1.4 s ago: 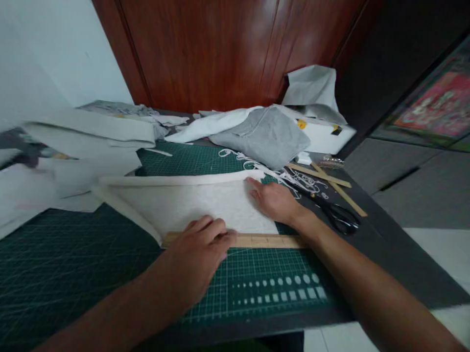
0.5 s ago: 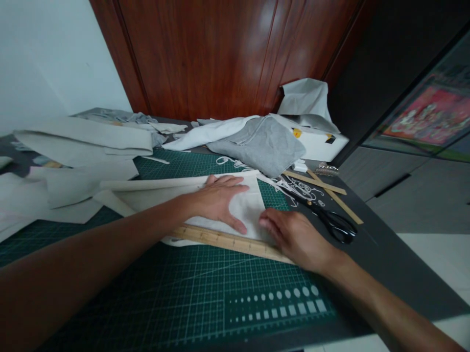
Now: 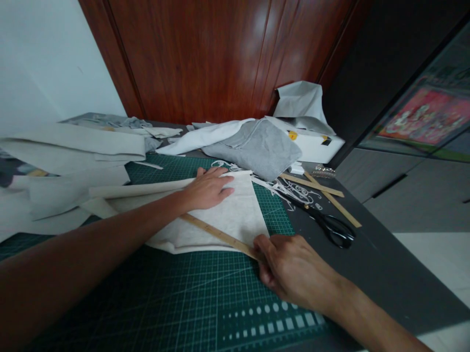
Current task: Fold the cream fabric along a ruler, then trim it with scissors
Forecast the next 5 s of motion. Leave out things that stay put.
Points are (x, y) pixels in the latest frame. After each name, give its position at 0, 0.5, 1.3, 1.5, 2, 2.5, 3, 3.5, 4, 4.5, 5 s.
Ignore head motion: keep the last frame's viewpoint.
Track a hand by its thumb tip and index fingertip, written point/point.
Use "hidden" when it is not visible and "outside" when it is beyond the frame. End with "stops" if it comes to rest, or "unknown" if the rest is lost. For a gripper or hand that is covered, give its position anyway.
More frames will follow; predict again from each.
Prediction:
cream fabric piece: (209, 215) (204, 215) (218, 246) (195, 258) (180, 256) (186, 253) (189, 248) (190, 252) (187, 245) (198, 215) (275, 160)
wooden ruler: (235, 243) (233, 251) (245, 280) (240, 272) (249, 265) (266, 197) (240, 183) (258, 174) (246, 219) (234, 202) (381, 144)
left hand: (232, 189)/(233, 181) (222, 174)/(231, 177) (210, 236)/(216, 225) (182, 280)/(192, 231) (157, 301)/(167, 301) (165, 281)/(169, 256) (164, 285)/(174, 225) (160, 295)/(163, 292) (147, 248)/(160, 256) (167, 196)/(151, 207) (212, 92)/(221, 76)
right hand: (264, 261)/(258, 260) (266, 269)/(262, 272) (288, 316)/(283, 327) (280, 300)/(275, 308) (278, 296)/(276, 309) (264, 199)/(270, 209) (235, 189)/(235, 181) (253, 179)/(257, 184) (236, 225)/(240, 230) (225, 206)/(226, 196) (321, 160)/(337, 176)

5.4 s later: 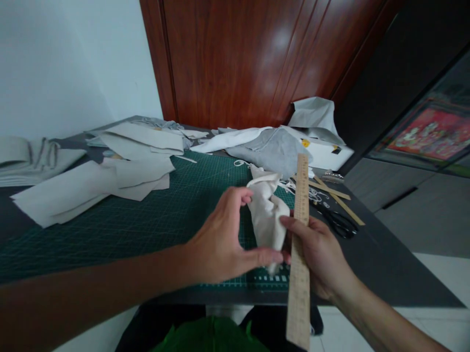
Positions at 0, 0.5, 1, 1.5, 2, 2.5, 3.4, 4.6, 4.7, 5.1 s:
cream fabric piece: (266, 215) (236, 186) (239, 128) (246, 102) (254, 93) (250, 105) (244, 256) (268, 251) (269, 251) (268, 242)
wooden ruler: (300, 244) (286, 178) (268, 143) (250, 147) (254, 137) (319, 108) (287, 259) (289, 219) (289, 217) (321, 133)
left hand: (278, 243)/(258, 190) (231, 183)/(236, 173) (240, 98)/(242, 95) (253, 42)/(253, 16) unknown
right hand: (273, 217)/(281, 227) (267, 186)/(281, 195) (250, 169)/(260, 165) (231, 150)/(248, 146) (230, 149)/(249, 142) (299, 143)/(300, 140) (311, 279)/(317, 302) (293, 232)/(281, 220) (292, 228)/(283, 218) (298, 167)/(301, 179)

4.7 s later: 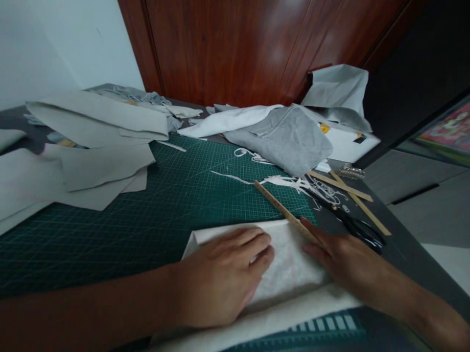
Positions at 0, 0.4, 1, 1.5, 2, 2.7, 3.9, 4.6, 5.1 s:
cream fabric piece: (279, 279) (280, 272) (270, 284) (264, 276) (271, 264) (275, 264) (266, 260) (263, 260) (264, 256)
wooden ruler: (303, 229) (397, 116) (265, 244) (258, 246) (260, 229) (265, 226) (249, 228) (247, 232) (252, 229)
left hand: (262, 280)/(275, 256) (264, 279)/(270, 223) (258, 269)/(261, 218) (254, 267)/(260, 239) (238, 269)/(261, 226) (257, 275)/(260, 248) (254, 260)/(252, 239) (239, 266)/(244, 217) (242, 256)/(246, 210)
right hand: (308, 245)/(294, 228) (338, 173)/(338, 190) (278, 255)/(266, 228) (283, 252)/(264, 226) (272, 236)/(269, 216) (279, 240)/(270, 216) (242, 223)/(242, 203) (246, 222)/(244, 200) (251, 236)/(246, 216)

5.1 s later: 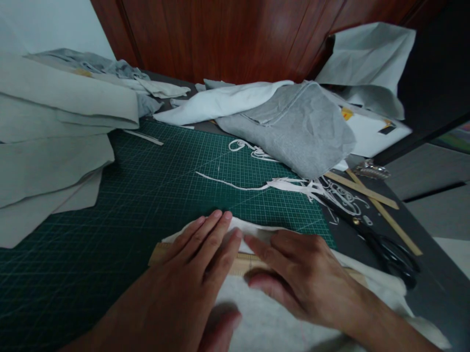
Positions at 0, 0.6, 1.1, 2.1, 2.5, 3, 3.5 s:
cream fabric piece: (268, 318) (265, 310) (257, 303) (262, 303) (258, 306) (262, 306) (266, 317)
wooden ruler: (250, 265) (260, 259) (251, 256) (253, 229) (257, 234) (274, 245) (249, 244)
left hand: (235, 306)/(242, 237) (241, 300)/(256, 261) (233, 300)/(244, 243) (230, 306)/(230, 243) (226, 303)/(215, 239) (227, 303)/(213, 249) (236, 306)/(229, 252)
right hand: (249, 282)/(242, 242) (248, 265)/(251, 219) (256, 273)/(248, 241) (262, 247)/(254, 221) (269, 249)/(258, 229) (288, 257)/(272, 241) (264, 260)/(246, 239)

